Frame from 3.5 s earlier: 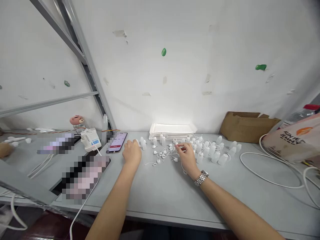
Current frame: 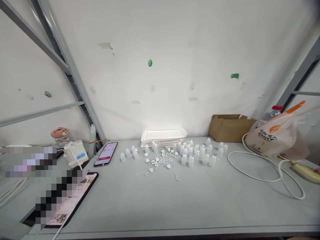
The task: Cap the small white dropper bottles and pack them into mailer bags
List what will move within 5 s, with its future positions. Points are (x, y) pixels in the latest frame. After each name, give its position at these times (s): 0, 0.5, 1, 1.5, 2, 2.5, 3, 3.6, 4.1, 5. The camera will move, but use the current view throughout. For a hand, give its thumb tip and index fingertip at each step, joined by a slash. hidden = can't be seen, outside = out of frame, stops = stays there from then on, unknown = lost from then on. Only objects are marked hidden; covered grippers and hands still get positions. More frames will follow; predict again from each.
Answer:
small white dropper bottle: hidden (149, 146) (164, 156) (162, 155) (164, 158) (165, 158) (149, 147) (150, 147) (165, 156) (165, 156)
white cap with tether ring: hidden hidden hidden hidden hidden hidden hidden (169, 160) (176, 148) (173, 151)

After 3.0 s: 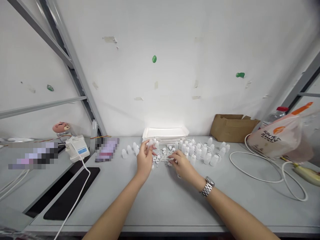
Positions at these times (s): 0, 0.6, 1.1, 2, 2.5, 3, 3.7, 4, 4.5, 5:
small white dropper bottle: (150, 144) (152, 144) (167, 153) (166, 153) (168, 156) (165, 156) (165, 156) (164, 156) (168, 157) (162, 151)
white cap with tether ring: hidden (171, 158) (178, 146) (175, 148) (172, 152) (171, 154) (172, 154) (171, 155) (174, 156) (163, 146)
left hand: (154, 145)/(152, 141) (156, 145)/(154, 143) (169, 155)/(169, 153) (168, 156)/(168, 151) (170, 156)/(168, 157) (169, 158)/(163, 155) (168, 157)/(168, 156) (167, 158)/(165, 150) (169, 160)/(170, 151) (162, 148)/(166, 149)
right hand: (171, 159)/(166, 158) (171, 158)/(169, 157) (181, 146)/(177, 145) (177, 148)/(175, 148) (174, 151)/(171, 150) (172, 153)/(173, 155) (173, 154)/(170, 152) (174, 155)/(171, 155) (175, 152)/(176, 161) (172, 161)/(163, 156)

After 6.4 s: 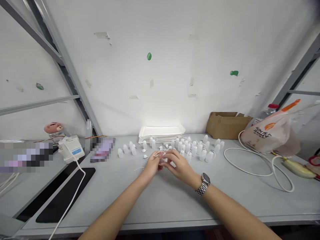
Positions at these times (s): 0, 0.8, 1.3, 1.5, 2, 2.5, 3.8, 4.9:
white cap with tether ring: (162, 153) (167, 153) (166, 155) (167, 154) (168, 149) stops
left hand: (164, 153)/(165, 153) (166, 156)/(168, 156) (165, 157)/(168, 159) (166, 156)/(168, 156) (162, 153)/(165, 150) stops
right hand: (165, 162)/(160, 157) (169, 151)/(169, 152) (168, 154)/(167, 156) (169, 152)/(169, 153) (173, 148)/(172, 146) (174, 147)/(173, 144) (174, 147)/(172, 147) (175, 147)/(173, 148)

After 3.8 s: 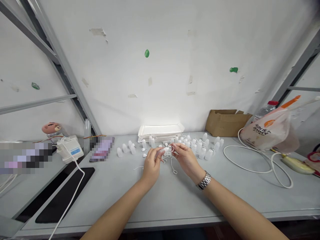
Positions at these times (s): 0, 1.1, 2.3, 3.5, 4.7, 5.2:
left hand: (161, 151)/(164, 149) (162, 151)/(163, 150) (163, 155)/(163, 156) (161, 152)/(163, 148) (162, 152)/(163, 148) (167, 155)/(161, 141)
right hand: (174, 145)/(172, 145) (174, 145)/(172, 146) (171, 148)/(170, 150) (198, 142)/(198, 147) (216, 144)/(215, 144) (171, 144)/(166, 142)

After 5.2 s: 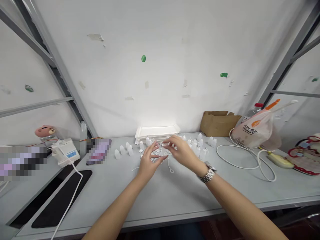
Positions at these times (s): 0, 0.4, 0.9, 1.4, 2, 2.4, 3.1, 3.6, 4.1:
small white dropper bottle: (155, 151) (141, 146) (146, 146) (156, 151) (155, 152) (155, 154) (154, 154) (157, 152) (158, 152)
left hand: (163, 155)/(158, 142) (147, 144)/(145, 143) (151, 145)/(150, 144) (161, 155)/(157, 146) (158, 154)/(158, 147) (158, 155)/(158, 149) (159, 154)/(152, 144) stops
right hand: (167, 144)/(163, 143) (162, 154)/(157, 153) (161, 150)/(161, 152) (167, 141)/(168, 142) (166, 141)/(164, 146) (159, 148)/(158, 148) (157, 151)/(156, 151) stops

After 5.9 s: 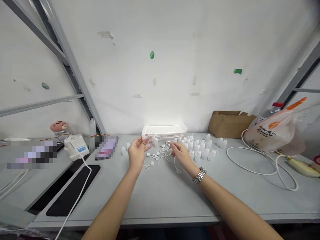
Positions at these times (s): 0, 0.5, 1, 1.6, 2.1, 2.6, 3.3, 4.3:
small white dropper bottle: (146, 141) (143, 140) (146, 140) (148, 143) (152, 142) (163, 151) (161, 151) (163, 154)
white cap with tether ring: hidden (154, 157) (158, 157) (161, 149) (172, 139) (167, 147) (166, 149) (167, 153)
left hand: (148, 138)/(147, 136) (147, 138)/(145, 137) (151, 140)/(148, 138) (150, 140)/(148, 138) (154, 143)/(153, 141) (164, 151)/(166, 148) (164, 153)/(164, 147) (161, 156)/(168, 151)
right hand: (170, 143)/(167, 145) (158, 157)/(155, 156) (159, 159)/(159, 158) (162, 148)/(162, 149) (174, 139)/(173, 140) (168, 146)/(166, 146) (169, 148)/(165, 149) (170, 152)/(168, 154)

